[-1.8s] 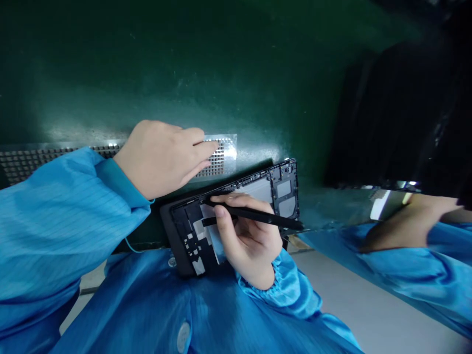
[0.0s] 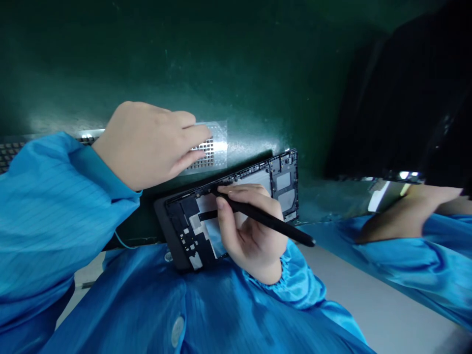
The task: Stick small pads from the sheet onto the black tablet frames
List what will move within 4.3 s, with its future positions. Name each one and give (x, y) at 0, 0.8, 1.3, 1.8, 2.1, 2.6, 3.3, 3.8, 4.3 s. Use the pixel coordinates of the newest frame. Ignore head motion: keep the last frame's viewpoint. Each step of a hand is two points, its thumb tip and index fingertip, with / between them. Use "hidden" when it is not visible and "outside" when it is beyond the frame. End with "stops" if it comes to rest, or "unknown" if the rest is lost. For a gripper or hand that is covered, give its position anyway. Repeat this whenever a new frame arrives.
black tweezers: (264, 218) (272, 100) (329, 182) (287, 107) (260, 104) (372, 146) (362, 148) (254, 110) (365, 220)
black tablet frame: (232, 209) (232, 209) (232, 209) (232, 209) (232, 209) (232, 209) (232, 209) (232, 209) (266, 219)
left hand: (197, 145)/(198, 138) (193, 144)/(191, 137) (200, 148)/(191, 131) (201, 144)/(196, 135) (193, 145)/(192, 139) (197, 147)/(193, 137) (198, 144)/(194, 133) (195, 146)/(192, 138) (222, 221)/(204, 168)
right hand: (219, 206)/(228, 196) (227, 135)/(240, 119) (275, 173)/(286, 167) (234, 142)/(240, 132) (215, 136)/(220, 129) (303, 146)/(314, 141) (271, 156)/(277, 149) (208, 148)/(218, 133) (327, 213)/(333, 212)

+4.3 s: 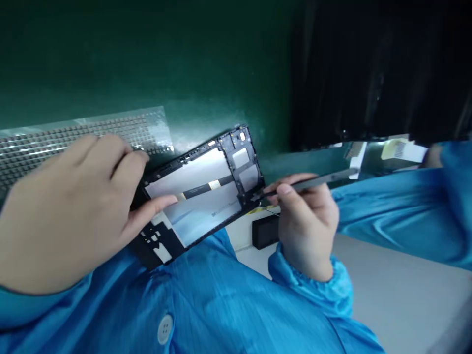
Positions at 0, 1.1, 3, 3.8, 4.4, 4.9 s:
black tweezers: (306, 184) (231, 253) (312, 151) (160, 100) (183, 156) (173, 200)
black tablet frame: (199, 197) (217, 217) hidden hidden hidden hidden
black tablet frame: hidden hidden (193, 219) (171, 199) stops
left hand: (166, 207)/(152, 160) (190, 218)/(183, 177) (149, 221)/(142, 191) (129, 146)/(137, 146) (133, 147)/(140, 145) (133, 143)/(140, 144)
right hand: (274, 184)/(280, 182) (223, 250)/(226, 235) (273, 159)/(283, 163) (134, 130)/(139, 129) (157, 171)/(158, 160) (151, 201)/(140, 192)

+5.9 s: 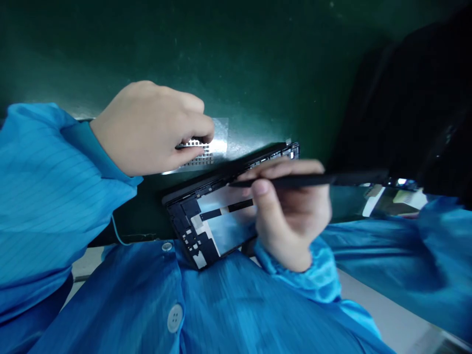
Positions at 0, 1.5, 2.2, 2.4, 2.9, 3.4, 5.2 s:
black tweezers: (306, 180) (376, 143) (362, 152) (260, 129) (356, 118) (337, 172) (341, 232)
black tablet frame: (232, 206) (232, 206) (232, 206) (232, 206) (232, 206) (232, 206) (234, 196)
left hand: (195, 137)/(194, 139) (199, 136)/(197, 140) (206, 135)/(199, 136) (201, 137)/(197, 138) (201, 135)/(197, 137) (220, 143)/(192, 129) (225, 221)/(192, 186)
right hand: (247, 179)/(257, 170) (295, 145)/(300, 143) (270, 157)/(275, 147) (221, 156)/(226, 145) (288, 140)/(283, 138) (284, 167)/(293, 162) (308, 222)/(316, 222)

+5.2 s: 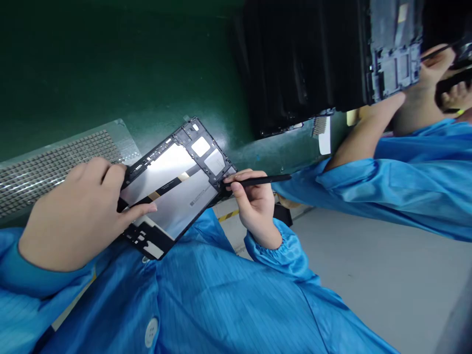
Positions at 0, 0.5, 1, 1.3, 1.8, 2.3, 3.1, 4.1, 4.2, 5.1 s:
black tweezers: (257, 181) (216, 225) (285, 91) hidden hidden hidden (105, 95) (103, 99) (103, 101) (148, 186)
black tablet frame: (173, 187) (187, 139) (204, 81) outside outside outside outside hidden hidden hidden
black tablet frame: hidden outside outside outside outside (155, 177) (160, 200) stops
right hand: (233, 183)/(236, 181) (207, 222)/(211, 219) (232, 79)/(231, 72) outside outside unknown

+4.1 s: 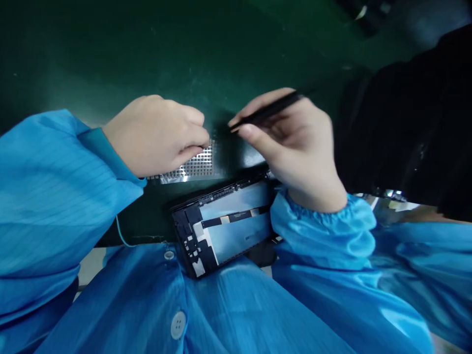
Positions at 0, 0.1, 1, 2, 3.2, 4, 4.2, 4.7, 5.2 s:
black tweezers: (269, 110) (258, 109) (261, 215) (259, 121) (270, 145) (340, 168) (316, 195) (335, 173) (259, 133)
right hand: (233, 136)/(240, 125) (224, 131)/(231, 121) (225, 213)/(233, 209) (220, 149)/(227, 135) (228, 167)/(237, 155) (280, 165)/(289, 162) (278, 189)/(290, 184) (263, 177)/(271, 166) (217, 156)/(225, 145)

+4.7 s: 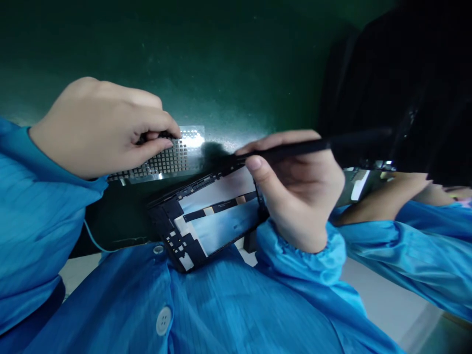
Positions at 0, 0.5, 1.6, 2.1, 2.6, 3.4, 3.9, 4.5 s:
black tweezers: (310, 147) (224, 111) (261, 113) (225, 117) (332, 218) (313, 243) (334, 41) hidden
black tablet frame: (214, 210) (214, 210) (214, 210) (214, 210) (237, 206) (240, 206) (258, 8) hidden
left hand: (168, 129)/(171, 132) (165, 131)/(170, 135) (174, 138)/(169, 126) (186, 138)/(169, 130) (220, 237)/(193, 184) (212, 229)/(211, 172) (180, 66)/outside (140, 76)/(135, 88)
right hand: (236, 161)/(242, 148) (181, 143)/(192, 130) (211, 147)/(217, 135) (186, 145)/(192, 137) (300, 213)/(304, 211) (290, 237)/(286, 245) outside/(298, 22) unknown

